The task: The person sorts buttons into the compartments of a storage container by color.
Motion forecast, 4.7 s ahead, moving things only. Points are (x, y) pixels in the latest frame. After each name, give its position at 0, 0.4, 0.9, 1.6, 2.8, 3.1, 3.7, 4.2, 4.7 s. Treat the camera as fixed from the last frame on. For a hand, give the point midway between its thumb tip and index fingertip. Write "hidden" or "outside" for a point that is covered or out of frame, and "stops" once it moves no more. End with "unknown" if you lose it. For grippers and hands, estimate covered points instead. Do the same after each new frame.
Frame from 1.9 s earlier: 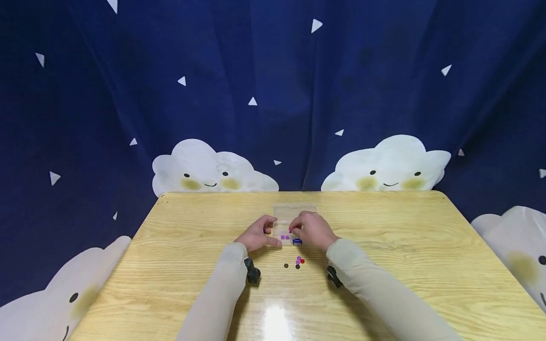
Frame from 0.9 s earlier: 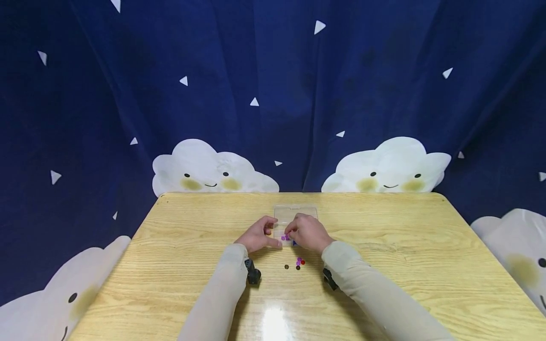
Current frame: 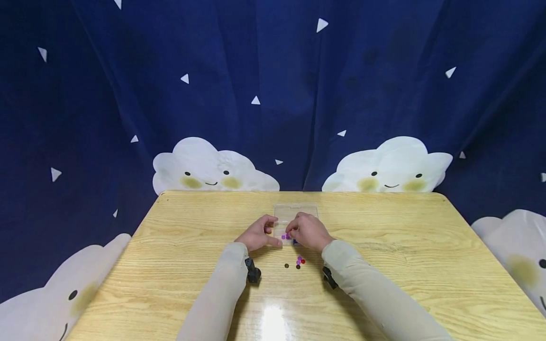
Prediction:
right hand: (291, 233) (291, 232) (295, 232) (299, 240) (302, 258) stops

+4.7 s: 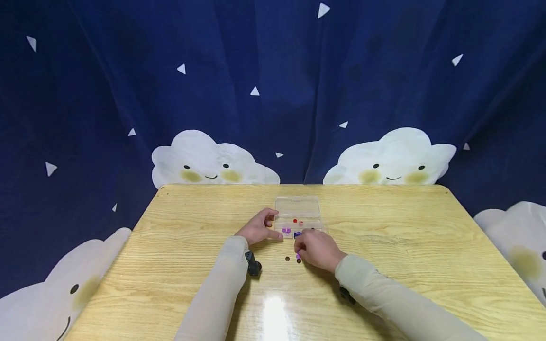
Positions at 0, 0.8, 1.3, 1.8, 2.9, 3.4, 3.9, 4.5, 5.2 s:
purple button: (299, 253) (301, 252) (300, 250) (300, 238) (300, 224) (298, 218) (294, 219) (295, 222) (293, 227)
right hand: (301, 252) (302, 251) (303, 247) (304, 239) (304, 223) (302, 217) (298, 217) (298, 221) (297, 225)

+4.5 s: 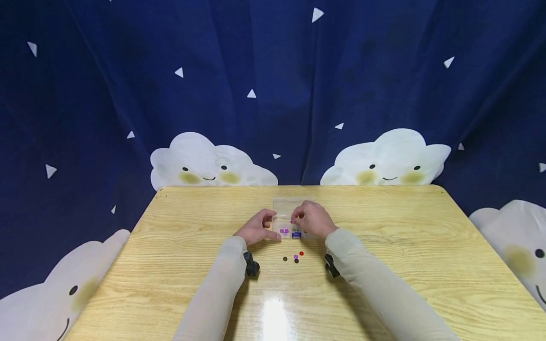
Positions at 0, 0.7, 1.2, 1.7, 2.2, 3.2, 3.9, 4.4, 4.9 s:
right hand: (296, 221) (294, 226) (294, 226) (293, 228) (294, 227) (298, 237) (295, 253) (286, 258) (285, 258)

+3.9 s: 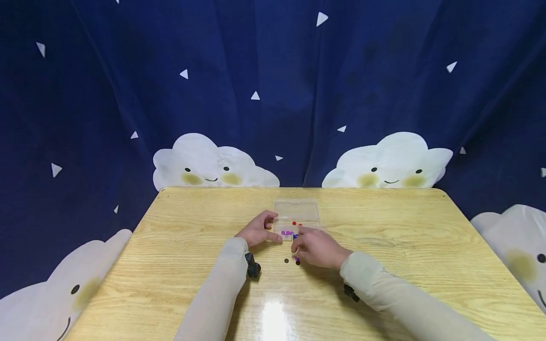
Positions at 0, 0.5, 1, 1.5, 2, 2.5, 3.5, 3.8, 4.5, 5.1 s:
dark brown button: (286, 260) (286, 260) (285, 260) (285, 260) (286, 260) (286, 260) (296, 243) (303, 234) (313, 223) (313, 224)
right hand: (297, 254) (288, 259) (287, 259) (288, 258) (290, 259) (291, 259) (300, 242) (307, 233) (317, 221) (318, 224)

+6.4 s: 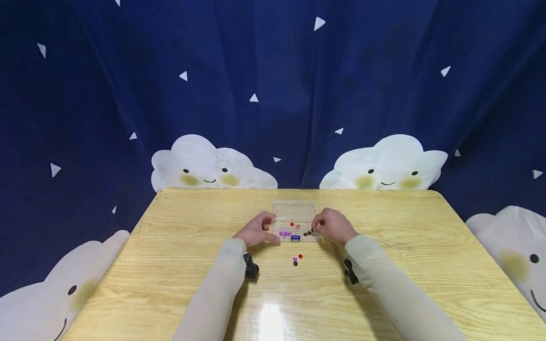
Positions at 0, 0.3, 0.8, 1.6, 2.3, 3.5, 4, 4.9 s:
right hand: (317, 229) (316, 230) (315, 230) (313, 231) (303, 249) (302, 255) (303, 255) (302, 250)

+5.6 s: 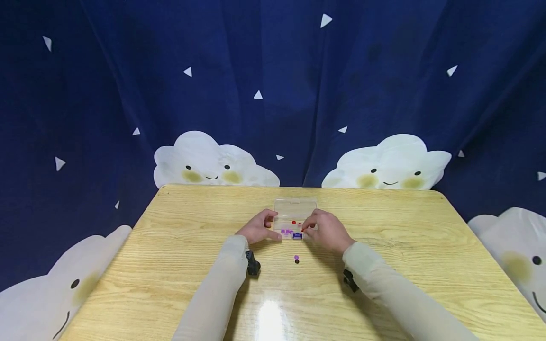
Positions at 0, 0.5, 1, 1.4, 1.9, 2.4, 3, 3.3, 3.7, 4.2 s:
red button: (302, 231) (303, 224) (303, 221) (302, 218) (302, 216) (300, 216) (300, 218) stops
right hand: (306, 230) (307, 224) (307, 221) stops

